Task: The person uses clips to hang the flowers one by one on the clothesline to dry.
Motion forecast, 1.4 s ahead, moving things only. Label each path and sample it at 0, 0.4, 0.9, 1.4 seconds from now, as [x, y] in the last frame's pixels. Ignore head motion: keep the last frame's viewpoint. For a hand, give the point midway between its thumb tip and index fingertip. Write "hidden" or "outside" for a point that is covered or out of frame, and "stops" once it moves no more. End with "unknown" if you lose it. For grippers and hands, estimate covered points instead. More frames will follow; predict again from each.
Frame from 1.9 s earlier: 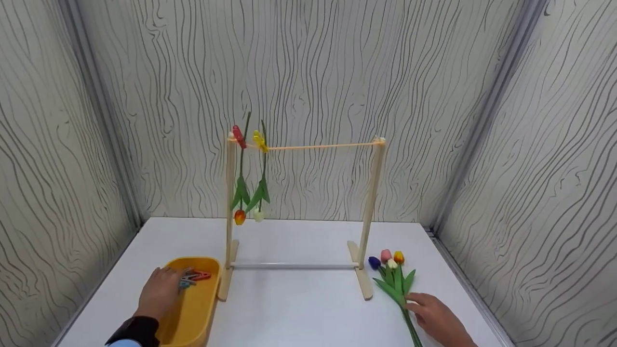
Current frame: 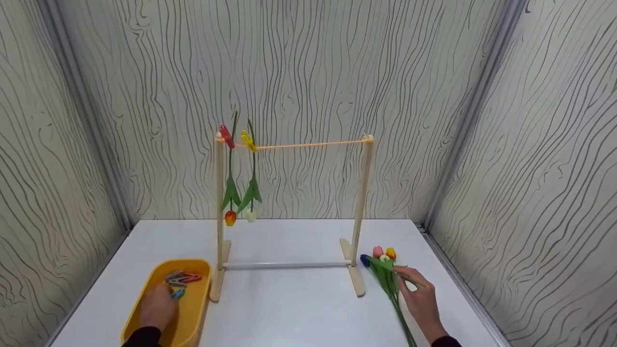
white tulip: [391, 271] [391, 255] [400, 252] [400, 258]
light blue clip: hidden [178, 281] [168, 272] [169, 269]
right hand: [402, 280] [407, 263] [417, 246] [414, 247]

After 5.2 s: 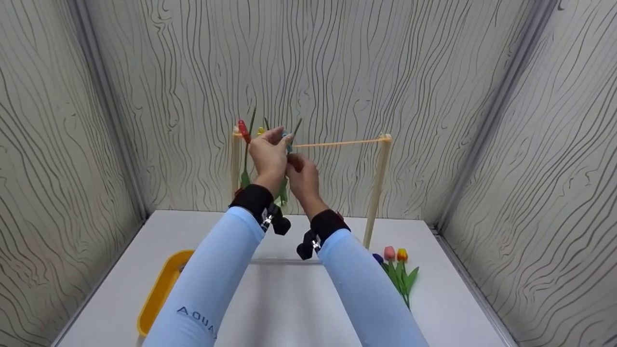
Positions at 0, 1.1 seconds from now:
left hand: [295, 140] [280, 158]
right hand: [291, 168] [314, 170]

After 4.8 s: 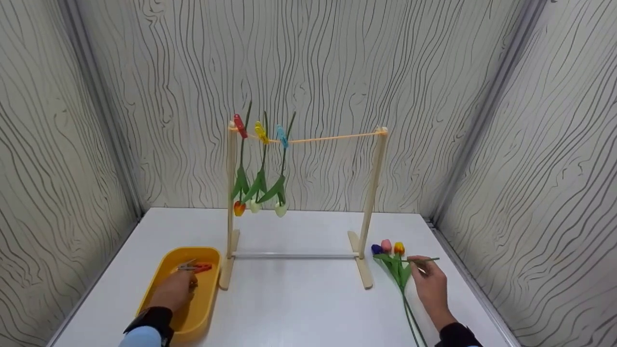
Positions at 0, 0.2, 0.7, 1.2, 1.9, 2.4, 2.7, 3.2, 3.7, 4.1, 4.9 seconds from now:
blue tulip: [397, 259] [400, 256] [406, 248] [407, 243] [395, 222] [373, 203] [354, 198] [328, 183] [313, 178] [312, 178] [300, 174]
gray clip: [193, 284] [194, 285] [188, 279] [182, 261] [204, 193] [240, 171] [266, 162] [295, 142] [305, 137] [307, 134] [307, 144]
left hand: [203, 297] [205, 298] [202, 289] [190, 252] [206, 188] [240, 164] [268, 156] [297, 138] [308, 134] [308, 132] [309, 138]
right hand: [416, 269] [418, 262] [426, 246] [425, 234] [407, 214] [384, 196] [365, 189] [337, 175] [322, 168] [321, 169] [310, 162]

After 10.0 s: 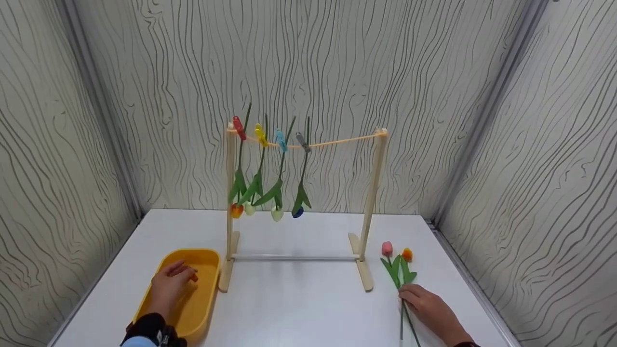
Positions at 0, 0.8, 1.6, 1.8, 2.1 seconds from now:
orange tulip: [405, 282] [412, 269] [424, 256] [425, 256] [421, 247]
red clip: [191, 276] [186, 266] [187, 257] [188, 249] [197, 239]
left hand: [198, 273] [193, 265] [192, 255] [192, 247] [198, 238]
right hand: [408, 307] [416, 277] [432, 254] [434, 250] [432, 244]

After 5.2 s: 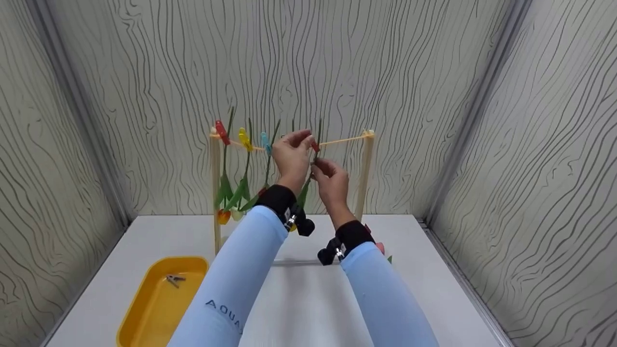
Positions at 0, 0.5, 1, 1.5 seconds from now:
left hand: [318, 142] [318, 143] [317, 147] [313, 156]

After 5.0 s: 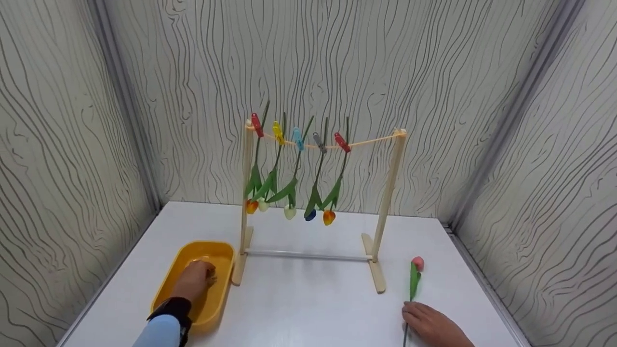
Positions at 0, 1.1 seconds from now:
pink tulip: [412, 299] [420, 251]
right hand: [409, 334] [427, 246]

